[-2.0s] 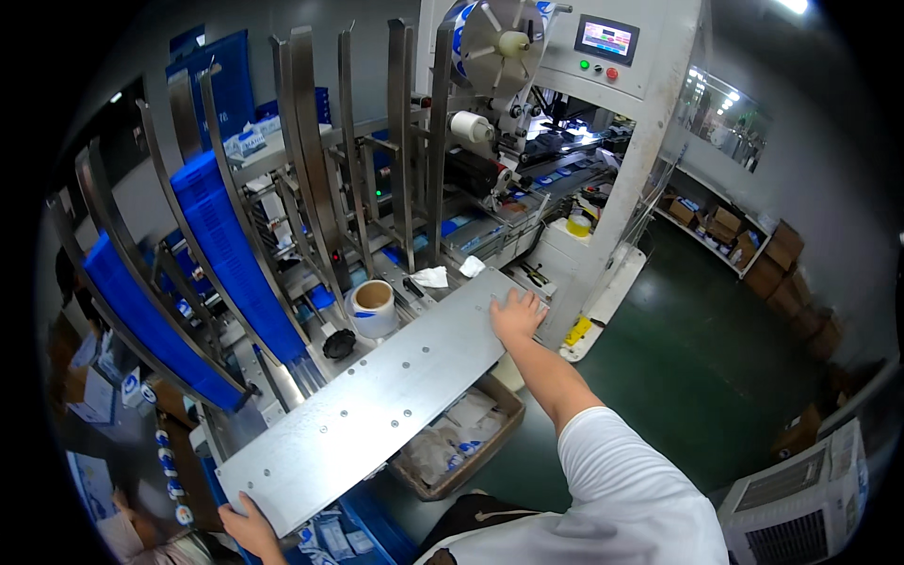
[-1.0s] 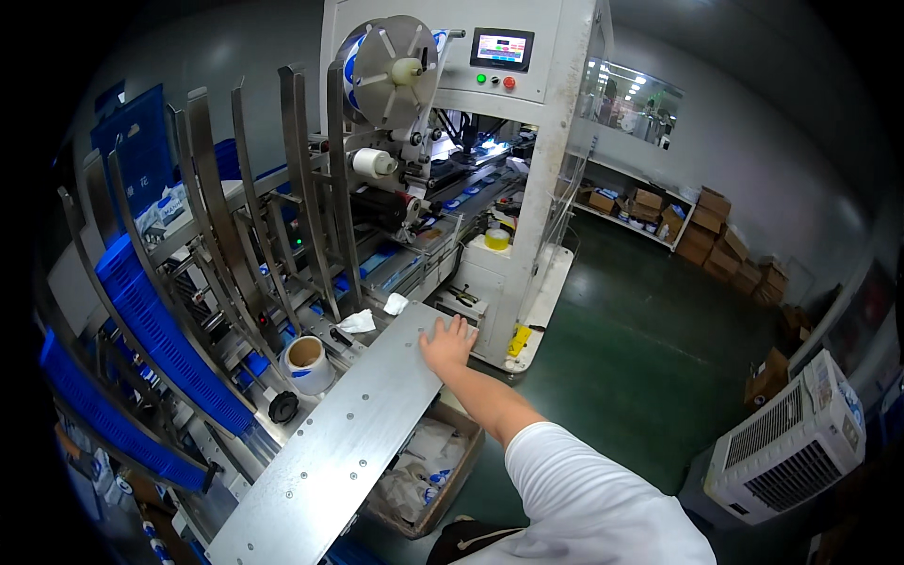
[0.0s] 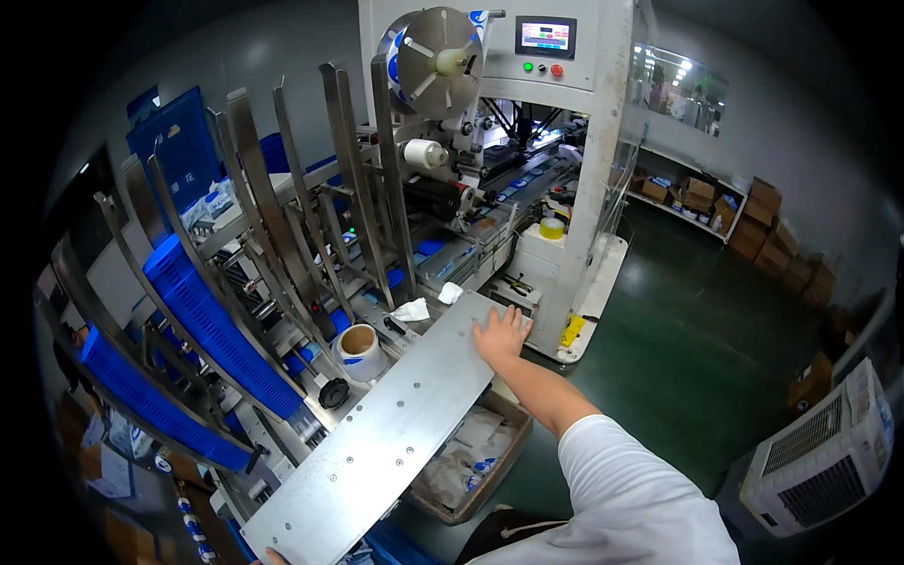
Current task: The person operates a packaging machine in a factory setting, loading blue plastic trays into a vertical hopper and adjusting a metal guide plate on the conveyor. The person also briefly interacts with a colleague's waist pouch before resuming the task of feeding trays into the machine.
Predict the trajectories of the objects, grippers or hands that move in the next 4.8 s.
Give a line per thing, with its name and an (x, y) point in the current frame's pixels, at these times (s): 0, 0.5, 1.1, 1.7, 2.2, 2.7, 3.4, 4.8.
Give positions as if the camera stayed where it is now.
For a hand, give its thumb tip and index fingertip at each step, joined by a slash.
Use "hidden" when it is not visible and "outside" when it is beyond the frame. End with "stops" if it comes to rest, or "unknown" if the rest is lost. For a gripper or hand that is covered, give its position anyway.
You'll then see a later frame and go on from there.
left hand: (270, 548)/(262, 564) (268, 552)/(247, 557) (465, 367)/(441, 339) (456, 372)/(428, 345) (470, 374)/(440, 348) (487, 377)/(454, 356) (511, 473)/(496, 461) outside
right hand: (476, 326)/(496, 309) (463, 340)/(480, 319) (573, 405)/(563, 405) (584, 460)/(582, 462) (609, 450)/(610, 452) (603, 450)/(606, 451) (522, 458)/(517, 449) (572, 530)/(575, 520)

